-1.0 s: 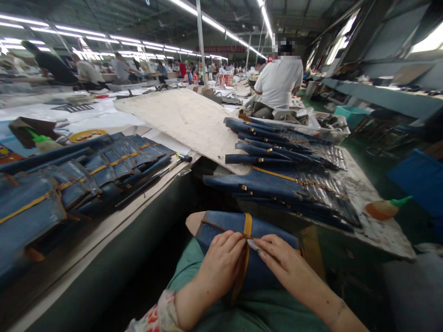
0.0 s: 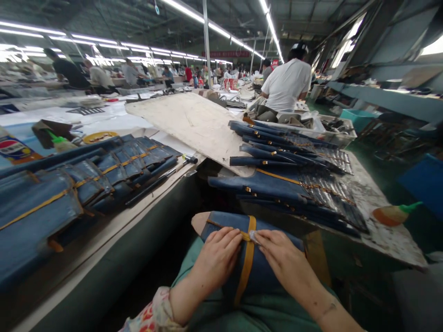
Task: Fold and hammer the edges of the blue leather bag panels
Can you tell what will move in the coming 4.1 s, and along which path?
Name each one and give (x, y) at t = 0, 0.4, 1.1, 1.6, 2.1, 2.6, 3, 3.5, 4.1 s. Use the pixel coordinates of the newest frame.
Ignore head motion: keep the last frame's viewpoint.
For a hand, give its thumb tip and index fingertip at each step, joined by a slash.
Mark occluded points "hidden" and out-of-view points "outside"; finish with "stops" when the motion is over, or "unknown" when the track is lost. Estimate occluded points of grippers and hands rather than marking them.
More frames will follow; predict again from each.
small metal hammer: (173, 171) (173, 171) (173, 171) (173, 171) (173, 170) (218, 242) (231, 250) (227, 241) (257, 254)
small white folding tool: (254, 236) (237, 235) (209, 222) (247, 240) (265, 255) (272, 258) (273, 259) (273, 259) (278, 267)
left hand: (237, 249)/(245, 238) (226, 247)/(235, 234) (201, 236)/(206, 223) (206, 237)/(212, 225) (160, 184)/(158, 181) (195, 260)/(189, 273) (206, 271)/(204, 281) (208, 266)/(207, 274) (237, 274)/(233, 281)
right hand: (264, 245)/(252, 235) (247, 244)/(235, 235) (216, 230)/(206, 224) (261, 251)/(243, 241) (277, 276)/(265, 257) (283, 279)/(271, 259) (284, 278)/(272, 259) (287, 282)/(273, 262) (294, 293)/(279, 269)

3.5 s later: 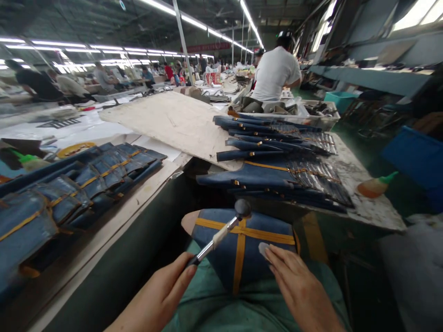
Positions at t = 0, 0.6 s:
small metal hammer: (217, 239) (248, 246)
left hand: (198, 266)/(200, 274) (228, 269)/(226, 276)
right hand: (278, 269)/(264, 252) (285, 279)/(270, 258)

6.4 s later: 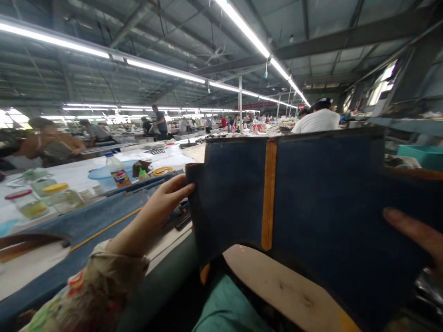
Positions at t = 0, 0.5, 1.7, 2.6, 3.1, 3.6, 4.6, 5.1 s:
blue leather panel with yellow strips: (291, 207) (283, 267) (282, 296) (283, 293) (283, 291) (283, 291) (284, 302) (283, 300)
small white folding tool: hidden (334, 241) outside outside (352, 324) (309, 294) (293, 286) (290, 286)
left hand: (197, 186)/(201, 177) (219, 258)/(221, 244) (312, 317)/(328, 305) outside/(359, 331) (334, 328)/(344, 318) (293, 302)/(304, 293) (270, 305)/(282, 285) (274, 296)/(284, 288)

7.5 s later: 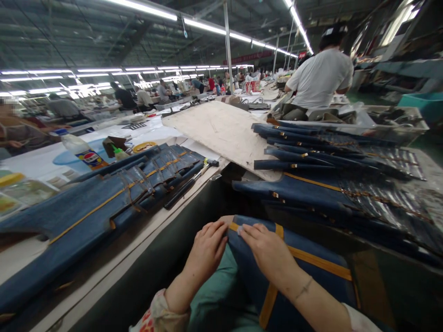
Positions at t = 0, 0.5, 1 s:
small metal hammer: (198, 174) (197, 175) (244, 235)
small white folding tool: (241, 231) (275, 250) (305, 280)
left hand: (224, 238)/(227, 227) (187, 190)/(185, 185) (226, 254)/(222, 265)
right hand: (253, 241)/(238, 231) (300, 276)/(273, 251) (331, 314)/(308, 282)

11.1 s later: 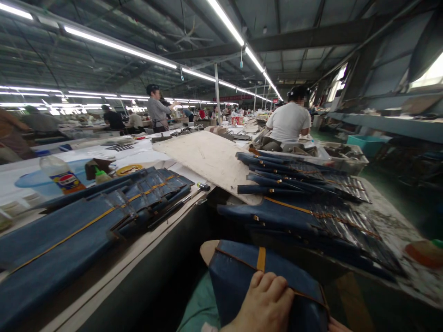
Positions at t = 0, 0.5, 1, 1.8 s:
small white folding tool: hidden outside (335, 306) (284, 286)
left hand: (290, 303)/(291, 295) outside/(315, 303) (325, 329)/(325, 316) (271, 295)/(281, 284)

